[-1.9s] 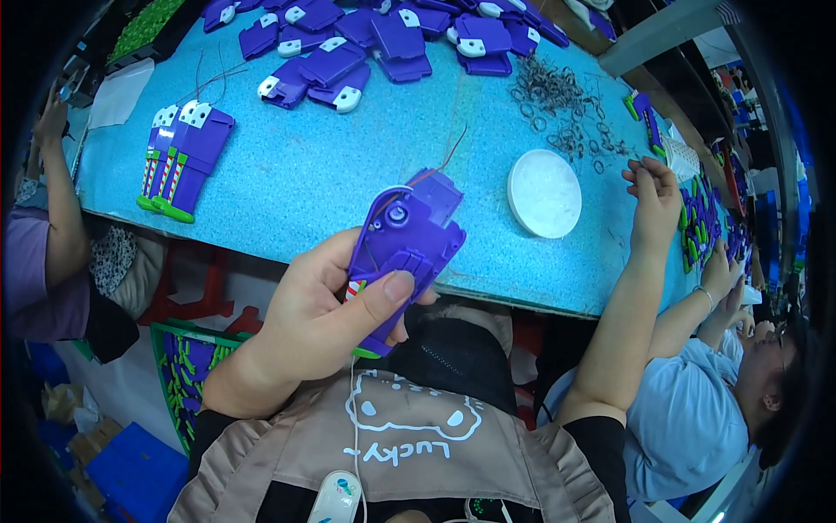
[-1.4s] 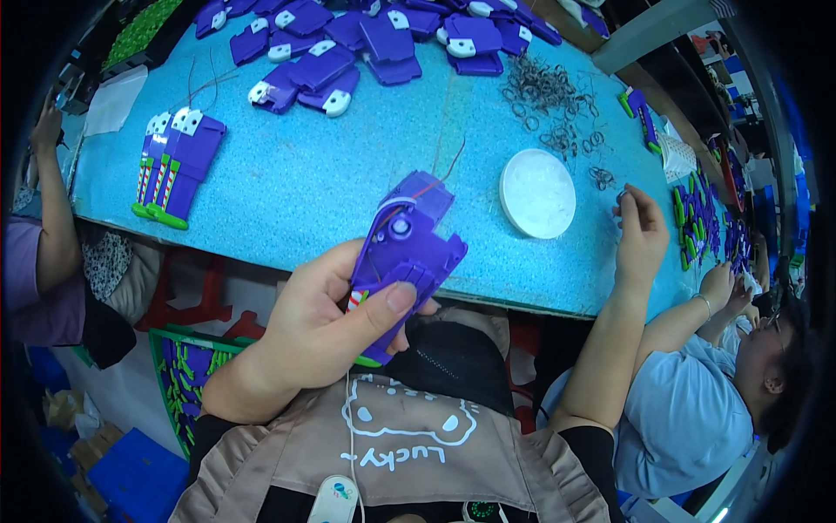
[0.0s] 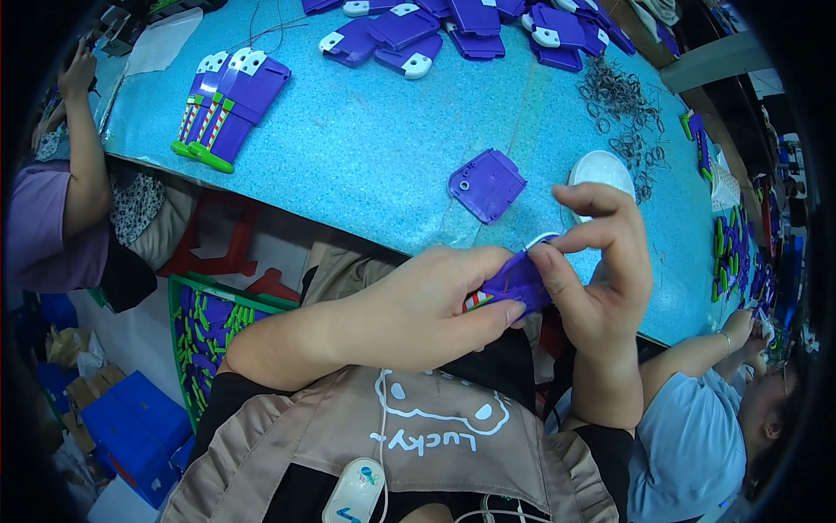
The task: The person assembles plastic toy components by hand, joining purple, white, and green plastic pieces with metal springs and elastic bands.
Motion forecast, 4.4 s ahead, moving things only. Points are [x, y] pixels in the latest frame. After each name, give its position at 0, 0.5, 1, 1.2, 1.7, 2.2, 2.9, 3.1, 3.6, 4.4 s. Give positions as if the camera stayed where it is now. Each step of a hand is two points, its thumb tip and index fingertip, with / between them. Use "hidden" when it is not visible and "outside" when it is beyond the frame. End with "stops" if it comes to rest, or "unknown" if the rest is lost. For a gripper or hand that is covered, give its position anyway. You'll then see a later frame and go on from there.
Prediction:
purple housing half with white rim: [525, 272] [537, 285] [506, 278] [512, 275] [394, 159] [522, 247] [496, 289] [501, 274] [486, 251] [256, 84]
purple toy leg with green foot and wire: [481, 302] [471, 311] [448, 304] [447, 304] [375, 266] hidden hidden hidden [472, 356] [220, 138]
purple housing cover with white corner: [487, 186] [487, 186] [487, 186] [487, 186] [482, 179] [516, 259] [496, 302] [498, 289] [483, 254] [257, 84]
metal torsion spring: [578, 253] [557, 273] [537, 269] [529, 267] [370, 128] hidden hidden hidden hidden hidden
purple housing half with white rim: [410, 58] [410, 58] [410, 58] [410, 58] [410, 58] [410, 58] [410, 58] [410, 58] [410, 58] [442, 135]
purple housing cover with white corner: [410, 56] [410, 56] [410, 56] [410, 56] [410, 56] [410, 56] [410, 56] [410, 56] [410, 56] [440, 131]
left hand: [513, 311]/[518, 295] [509, 319]/[519, 301] [483, 316]/[493, 292] [485, 322]/[490, 303] [399, 214]/[408, 166] [483, 306]/[506, 245] [495, 329]/[496, 285] [480, 299]/[506, 256] [430, 199]/[494, 211] [329, 76]/[342, 70]
right hand: [543, 246]/[560, 230] [576, 267]/[604, 212] [543, 237]/[516, 179] [540, 247]/[537, 197] [472, 257]/[487, 189] [523, 270]/[549, 231] [487, 325]/[515, 288] [468, 309]/[501, 271] [468, 397]/[524, 177] [438, 182]/[457, 148]

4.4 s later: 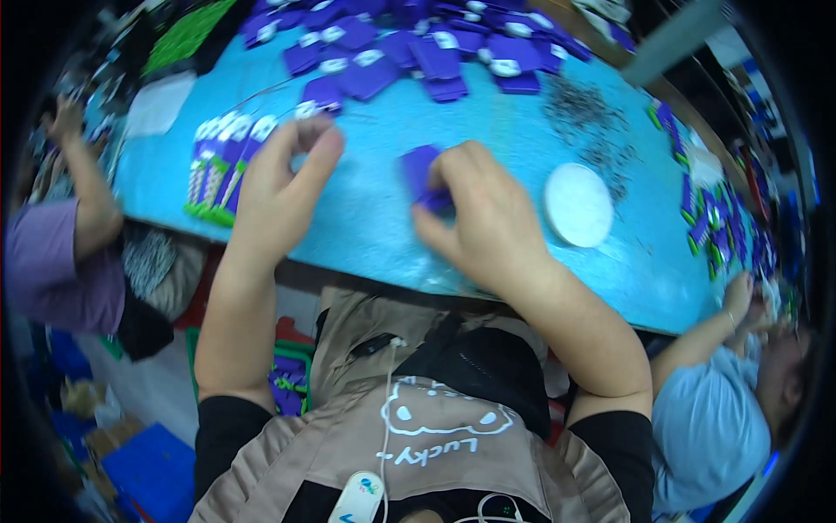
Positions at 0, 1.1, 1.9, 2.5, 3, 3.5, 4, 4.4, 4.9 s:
purple housing half with white rim: [259, 146] [281, 156] stops
purple toy leg with green foot and wire: [231, 196] [254, 208] stops
purple housing cover with white corner: [259, 146] [281, 156] stops
purple housing half with white rim: [426, 178] [412, 250] [488, 236] [538, 413] [520, 313] [519, 316] [520, 322] [525, 324] [532, 337]
purple housing cover with white corner: [423, 174] [460, 162] stops
purple toy leg with green foot and wire: hidden [649, 124] [591, 262] [455, 431] [475, 345] [478, 351] [489, 358] [499, 359] [478, 360]
left hand: [322, 136]/[332, 128] [378, 239]/[398, 191] [480, 262]/[498, 240] [505, 439]/[530, 425] [514, 355]/[516, 322] [512, 361]/[516, 325] [510, 364]/[506, 330] [518, 370]/[529, 323] [514, 376]/[520, 345]
right hand: [427, 219]/[439, 187] [643, 128]/[654, 125] [592, 279]/[588, 269] [524, 277]/[511, 250] [546, 284]/[580, 280] [544, 293]/[568, 302] [537, 296]/[563, 284] [545, 294]/[569, 297] [574, 299]/[570, 283]

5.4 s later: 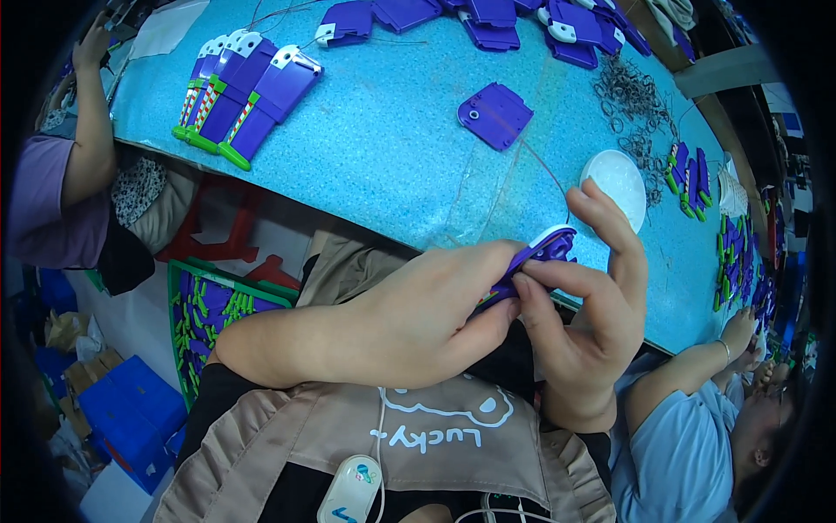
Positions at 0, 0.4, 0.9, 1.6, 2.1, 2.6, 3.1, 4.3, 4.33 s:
purple housing half with white rim: [538, 259] [562, 291] [498, 228] [499, 233] [507, 235] [509, 237] [549, 260] [526, 265] [525, 264]
purple toy leg with green foot and wire: [486, 302] [467, 299] [442, 294] [441, 299] [450, 301] [456, 299] [490, 295] [462, 294] [461, 293]
metal torsion spring: hidden hidden [658, 220] [678, 219] [689, 218] [667, 221] [594, 248] [541, 261] [540, 260]
left hand: [513, 313]/[523, 278] [514, 323]/[540, 284] [494, 274]/[504, 242] [490, 278]/[502, 249] [500, 281]/[510, 247] [504, 277]/[514, 249] [527, 301]/[535, 278] [494, 319]/[505, 304] [492, 321]/[504, 306]
right hand: [530, 280]/[545, 265] [531, 308]/[586, 215] [663, 234]/[667, 223] [690, 215]/[682, 215] [696, 215]/[683, 218] [684, 221]/[675, 221] [614, 247]/[598, 238] [493, 282]/[516, 205] [491, 283]/[514, 206]

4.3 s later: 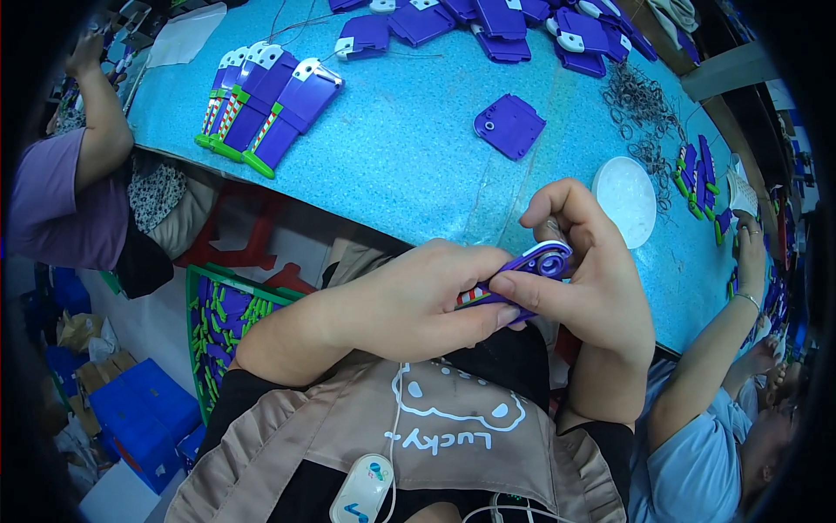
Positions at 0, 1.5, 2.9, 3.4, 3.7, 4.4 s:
purple housing half with white rim: [536, 268] [542, 234] [474, 211] [506, 249] [520, 277] [336, 82]
purple housing cover with white corner: [509, 127] [532, 246] [467, 220] [498, 256] [516, 279] [344, 83]
purple toy leg with green foot and wire: [475, 297] [481, 268] [487, 280] [523, 321] [489, 372] hidden
left hand: [506, 323]/[517, 309] [523, 282]/[521, 256] [445, 213]/[471, 186] [464, 241]/[492, 215] [487, 236]/[527, 231] [346, 97]/[332, 77]
right hand: [504, 287]/[524, 213] [550, 256]/[562, 231] [500, 298]/[508, 283] [510, 306]/[554, 234] [478, 359]/[538, 189] [407, 67]/[401, 26]

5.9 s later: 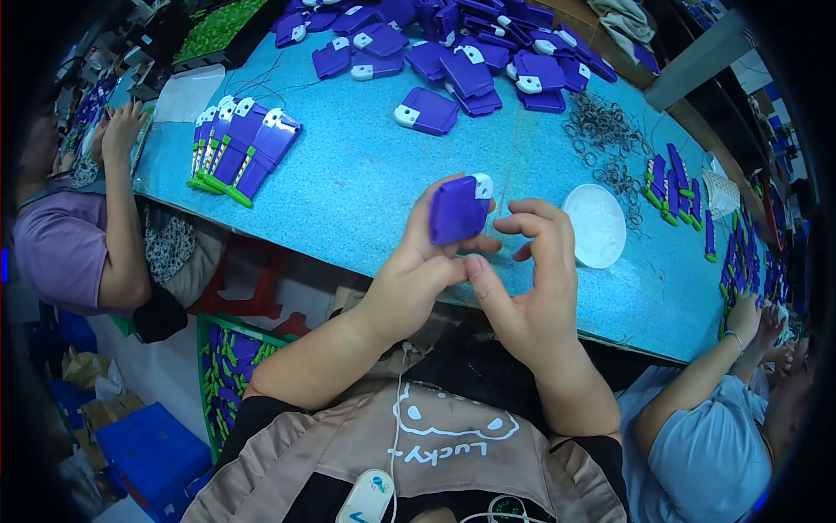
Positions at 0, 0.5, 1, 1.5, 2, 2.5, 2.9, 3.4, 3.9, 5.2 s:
purple housing half with white rim: [458, 212] [442, 241] [439, 275] [479, 278] [499, 345] [492, 353] [486, 317] [472, 311] [474, 324] [502, 308]
purple housing cover with white corner: [460, 208] [442, 241] [484, 226] [473, 218] stops
purple toy leg with green foot and wire: hidden hidden hidden [678, 176] [440, 389] [458, 373] [460, 353] [458, 347] [458, 358] [473, 338]
left hand: [461, 254]/[461, 184] [449, 253]/[452, 219] [432, 270]/[436, 219] [461, 266]/[492, 288] [502, 345]/[523, 354] [497, 400]/[520, 365] [496, 361]/[505, 332] [494, 359]/[500, 330] [486, 371]/[498, 338] [495, 348]/[499, 318]
right hand: [470, 264]/[501, 240] [457, 280]/[461, 249] [529, 204]/[530, 179] [677, 209]/[688, 197] [503, 315]/[497, 282] [570, 234]/[568, 220] [527, 285]/[525, 263] [532, 290]/[540, 282] [533, 306]/[532, 279] [499, 320]/[530, 251]

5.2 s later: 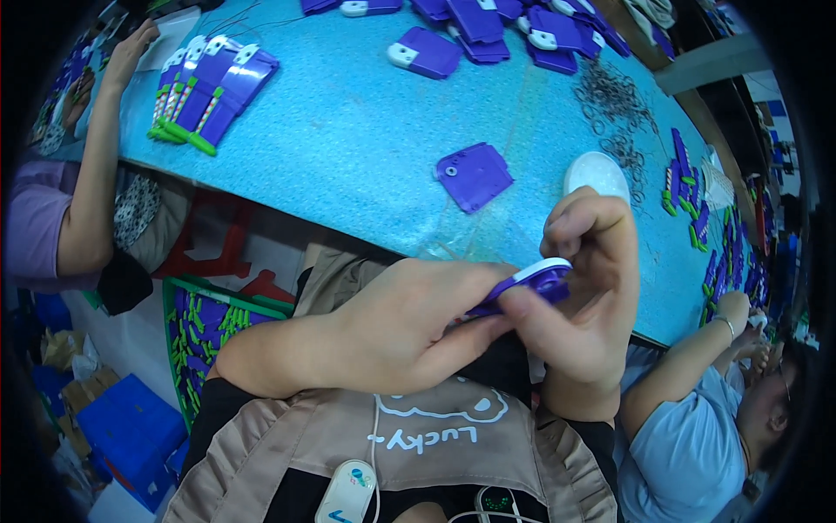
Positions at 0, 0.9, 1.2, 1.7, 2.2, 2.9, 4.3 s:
purple housing half with white rim: [529, 285] [465, 235] [475, 242] [473, 237] [483, 242] [515, 283] [504, 265]
purple housing cover with white corner: [474, 178] [474, 178] [474, 178] [474, 178] [474, 178] [474, 178] [495, 274]
purple toy leg with green foot and wire: [475, 312] [415, 306] [424, 311] [425, 310] [435, 297] [470, 305] [425, 299]
metal torsion spring: hidden [660, 188] [651, 205] [658, 200] [649, 218] hidden hidden
left hand: [500, 325]/[506, 291] [464, 275]/[471, 248] [472, 280]/[480, 254] [475, 277]/[481, 251] [481, 281]/[488, 257] [504, 318]/[514, 304] [496, 292]/[502, 242]
right hand: [509, 294]/[550, 219] [669, 190]/[664, 192] [666, 202]/[666, 192] [663, 203]/[658, 204] [656, 215]/[651, 216] [526, 253]/[551, 226] [497, 307]/[528, 275]

